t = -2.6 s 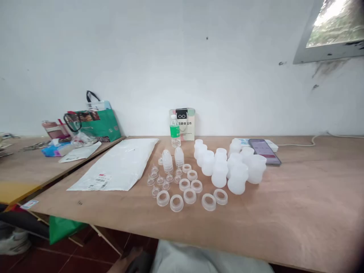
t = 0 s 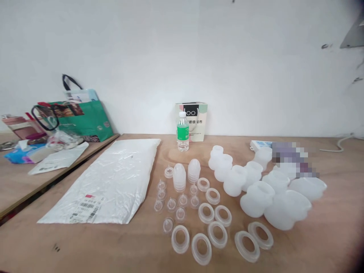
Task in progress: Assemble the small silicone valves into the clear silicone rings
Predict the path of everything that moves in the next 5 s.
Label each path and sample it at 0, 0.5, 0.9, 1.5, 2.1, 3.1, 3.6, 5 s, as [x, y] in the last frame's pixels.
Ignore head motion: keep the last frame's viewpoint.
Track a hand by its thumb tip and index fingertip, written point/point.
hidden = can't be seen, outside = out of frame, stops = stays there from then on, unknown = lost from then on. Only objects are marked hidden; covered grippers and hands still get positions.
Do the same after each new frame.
clear silicone ring: [217, 234] [217, 234] [217, 234] [217, 234] [217, 234] [217, 234] [219, 232] [217, 190]
small silicone valve: [180, 214] [180, 214] [180, 214] [180, 214] [180, 214] [180, 214] [180, 214] [215, 189]

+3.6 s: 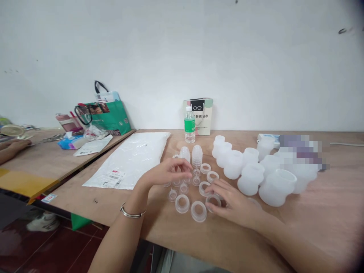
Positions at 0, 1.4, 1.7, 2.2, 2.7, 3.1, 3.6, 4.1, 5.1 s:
clear silicone ring: [213, 202] [214, 169] [213, 166] [212, 174] [209, 166] [206, 177] [207, 174] [204, 174] [168, 158]
small silicone valve: [184, 187] [211, 168] [212, 165] [212, 174] [209, 166] [206, 177] [207, 174] [205, 174] [168, 158]
left hand: [192, 175]/[194, 172] [209, 175]/[213, 166] [210, 175]/[214, 165] [213, 184]/[218, 162] [213, 173]/[213, 161] [214, 187]/[207, 171] [214, 183]/[205, 169] [210, 183]/[204, 168] [167, 155]/[165, 150]
right hand: [209, 203]/[206, 197] [221, 164]/[214, 163] [218, 169]/[213, 165] [212, 176]/[212, 176] [215, 164]/[213, 169] [211, 174]/[212, 182] [213, 173]/[214, 181] [213, 171]/[214, 181] [210, 188]/[206, 191]

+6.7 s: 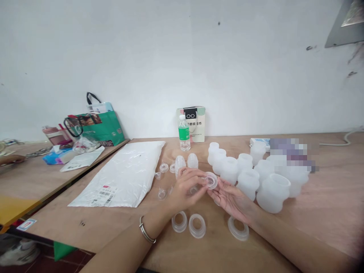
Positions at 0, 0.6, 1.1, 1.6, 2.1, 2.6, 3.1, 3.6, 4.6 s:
clear silicone ring: [210, 180] [208, 180] [208, 188] [206, 185] [204, 186] [187, 186] [160, 169] [163, 171] hidden
small silicone valve: [209, 180] [208, 180] [208, 188] [206, 185] [205, 186] [187, 186] [160, 169] [163, 171] hidden
left hand: [206, 187]/[208, 185] [210, 190]/[209, 181] [215, 200]/[212, 182] [215, 195]/[207, 180] [212, 195]/[206, 179] [188, 194]/[196, 182] [162, 174]/[165, 168] [168, 174]/[168, 166] [164, 173]/[167, 171]
right hand: [217, 178]/[210, 174] [213, 183]/[210, 180] [212, 187]/[210, 189] [211, 188]/[212, 193] [211, 187]/[212, 192] [211, 185]/[207, 187] [210, 185]/[206, 186] [209, 187]/[205, 189] [211, 183]/[208, 185]

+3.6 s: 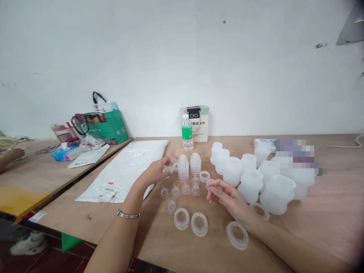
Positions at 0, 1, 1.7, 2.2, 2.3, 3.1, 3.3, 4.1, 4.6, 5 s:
clear silicone ring: [167, 170] hidden [162, 176] stops
clear silicone ring: hidden [222, 198] [218, 193] [210, 186] [206, 182] [204, 173] [204, 173] [203, 187] [202, 189] [199, 184]
small silicone valve: [162, 174] [162, 174] [165, 155] [204, 179] [204, 180] [204, 173] [204, 173] [203, 187] [202, 189] [198, 184]
left hand: [171, 172]/[171, 165] [167, 171]/[170, 170] [162, 155]/[165, 153] [202, 187]/[208, 186] [201, 184]/[204, 183] [202, 183]/[203, 183] [203, 183]/[203, 181] [206, 195]/[206, 182] [205, 195]/[205, 185] [201, 192]/[204, 177]
right hand: [212, 186]/[208, 188] [214, 182]/[211, 185] [208, 195]/[206, 185] [210, 172]/[206, 180] [208, 170]/[203, 178] [208, 182]/[206, 177] [207, 181]/[205, 176] [207, 182]/[207, 185] [205, 186]/[207, 188] [208, 180]/[209, 185]

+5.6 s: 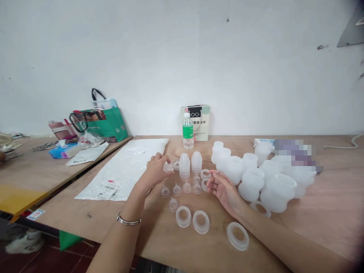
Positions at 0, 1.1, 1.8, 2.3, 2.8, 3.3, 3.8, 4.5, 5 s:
clear silicone ring: [168, 168] hidden hidden [171, 180] stops
clear silicone ring: [206, 185] [207, 183] [205, 181] [206, 178] [206, 179] [205, 187] [204, 185] [177, 166] [209, 183]
small silicone valve: [168, 168] hidden hidden [171, 179] stops
small silicone valve: [177, 190] [179, 187] [201, 178] [205, 178] [205, 179] [205, 187] [204, 185] [206, 182] [209, 183]
left hand: [171, 171]/[170, 164] [179, 189]/[182, 188] [203, 185]/[204, 179] [205, 190]/[207, 180] [206, 191]/[207, 181] [211, 198]/[208, 185] [211, 194]/[205, 182] [185, 168]/[176, 160] [210, 195]/[214, 174]
right hand: [215, 173]/[210, 174] [206, 186]/[206, 177] [210, 182]/[206, 178] [212, 179]/[207, 177] [208, 183]/[206, 179] [205, 188]/[206, 188] [205, 188]/[206, 188] [209, 181]/[209, 184] [207, 184]/[207, 180]

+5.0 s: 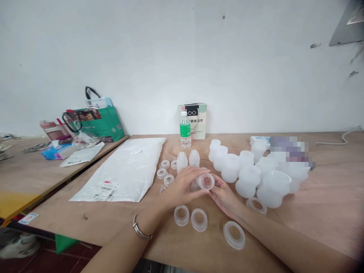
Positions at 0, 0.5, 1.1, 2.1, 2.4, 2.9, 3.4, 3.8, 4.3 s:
clear silicone ring: [206, 181] [202, 179] [200, 183] [205, 182] [205, 183] [201, 185] [200, 183] [196, 184] [154, 152]
small silicone valve: [206, 181] [203, 179] [200, 183] [205, 182] [205, 183] [201, 185] [201, 182] [196, 184] [154, 152]
left hand: [208, 193]/[211, 172] [206, 189]/[210, 171] [205, 187]/[207, 169] [213, 195]/[211, 172] [210, 195]/[211, 177] [207, 193]/[205, 179] [205, 190]/[203, 178] [198, 188]/[203, 174] [158, 152]/[156, 147]
right hand: [205, 182]/[204, 179] [208, 174]/[201, 176] [205, 185]/[202, 181] [204, 186]/[204, 183] [205, 184]/[206, 183] [204, 185]/[206, 186] [206, 182]/[207, 185] [210, 176]/[210, 180] [213, 172]/[210, 176]

